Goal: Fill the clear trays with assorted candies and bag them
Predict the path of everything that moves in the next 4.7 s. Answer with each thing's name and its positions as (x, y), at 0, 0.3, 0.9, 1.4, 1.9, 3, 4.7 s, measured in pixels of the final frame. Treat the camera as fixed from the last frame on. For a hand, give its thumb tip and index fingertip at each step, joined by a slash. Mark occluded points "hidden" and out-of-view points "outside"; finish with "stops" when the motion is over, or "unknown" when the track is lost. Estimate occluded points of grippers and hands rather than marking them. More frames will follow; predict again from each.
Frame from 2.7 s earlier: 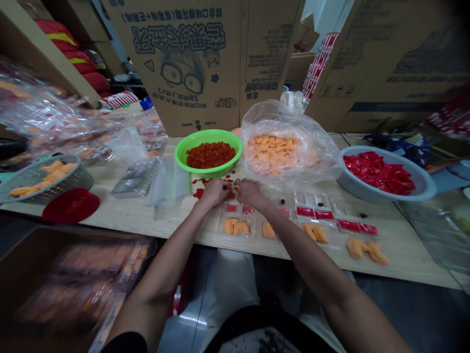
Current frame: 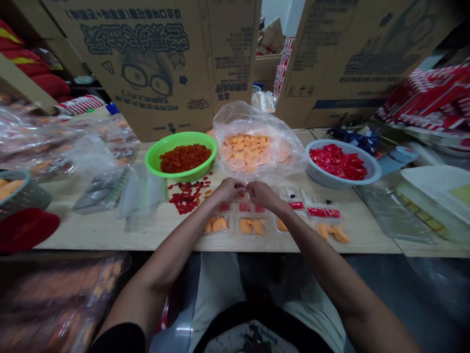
right hand: (251, 193)/(247, 192) (266, 194)/(258, 193) (256, 211)/(249, 209) (272, 211)/(262, 205) (269, 210)/(259, 204) (261, 194)/(255, 188) (288, 236)/(278, 219)

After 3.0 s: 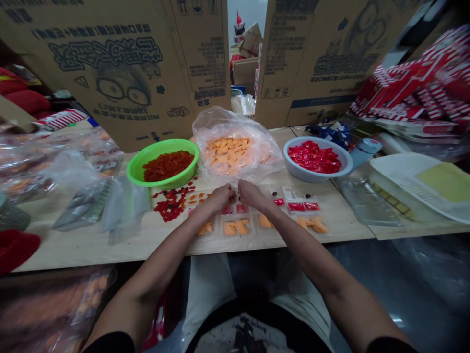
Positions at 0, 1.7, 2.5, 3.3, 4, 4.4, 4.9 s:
right hand: (244, 196)/(239, 190) (270, 233)/(260, 218) (269, 234)/(259, 218) (269, 238)/(260, 220) stops

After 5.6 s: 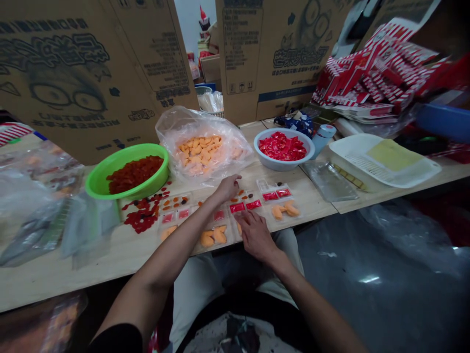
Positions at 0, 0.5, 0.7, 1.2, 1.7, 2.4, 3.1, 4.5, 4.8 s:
left hand: (237, 186)/(242, 182) (240, 184)/(245, 181) (244, 189)/(247, 189) (233, 179)/(237, 178) (229, 200)/(231, 201) (227, 198)/(232, 194) (236, 190)/(238, 190) (144, 185)/(146, 180) (146, 180)/(154, 177)
right hand: (245, 232)/(236, 217) (245, 232)/(236, 217) (245, 232)/(236, 217) (245, 232)/(235, 217) (244, 231)/(235, 217) (245, 232)/(235, 217) (244, 232)/(234, 216) (290, 202)/(285, 194) (275, 190)/(270, 184)

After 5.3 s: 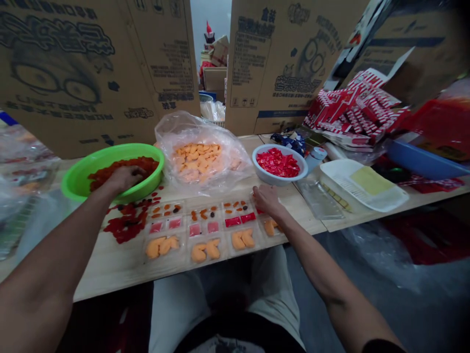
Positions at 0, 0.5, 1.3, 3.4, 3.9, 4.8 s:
left hand: (141, 178)/(145, 176) (182, 170)/(180, 165) (265, 186)/(268, 185) (133, 167)/(132, 162) (262, 192)/(261, 192) (145, 175)/(143, 171)
right hand: (258, 197)/(256, 193) (287, 208)/(284, 199) (286, 213)/(282, 205) (258, 198)/(255, 196) (289, 206)/(285, 201) (279, 203)/(273, 196)

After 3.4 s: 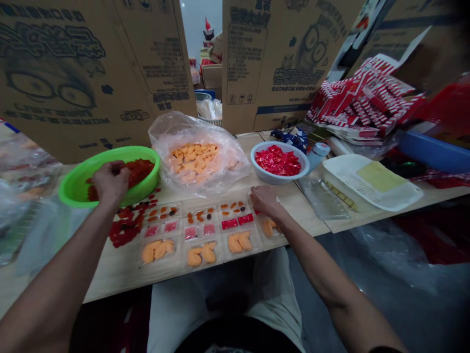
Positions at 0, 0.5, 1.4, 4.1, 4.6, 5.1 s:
left hand: (127, 171)/(126, 166) (260, 193)/(259, 193) (138, 179)/(136, 175) unknown
right hand: (257, 198)/(253, 197) (289, 207)/(285, 202) (279, 204)/(273, 196) (250, 233)/(239, 228) (311, 205)/(320, 199) (318, 220)/(317, 213)

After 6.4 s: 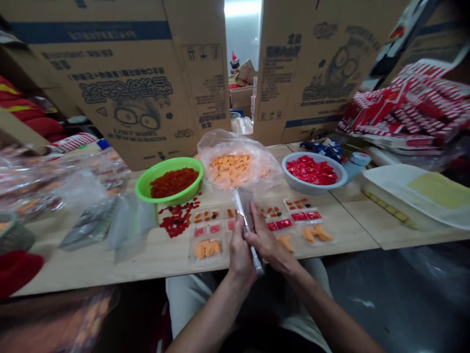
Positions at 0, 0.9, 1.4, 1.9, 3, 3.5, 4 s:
stack of clear plastic tray lids: (247, 227) (229, 237) (220, 240) (257, 224) (246, 219) (277, 210) (283, 217)
left hand: (242, 215)/(253, 210) (245, 228)/(245, 227) (238, 229)/(238, 229) (197, 221)/(198, 219) (240, 226)/(242, 227) (277, 214)/(274, 219) (273, 217)/(271, 223)
right hand: (243, 236)/(250, 202) (248, 233)/(243, 238) unknown

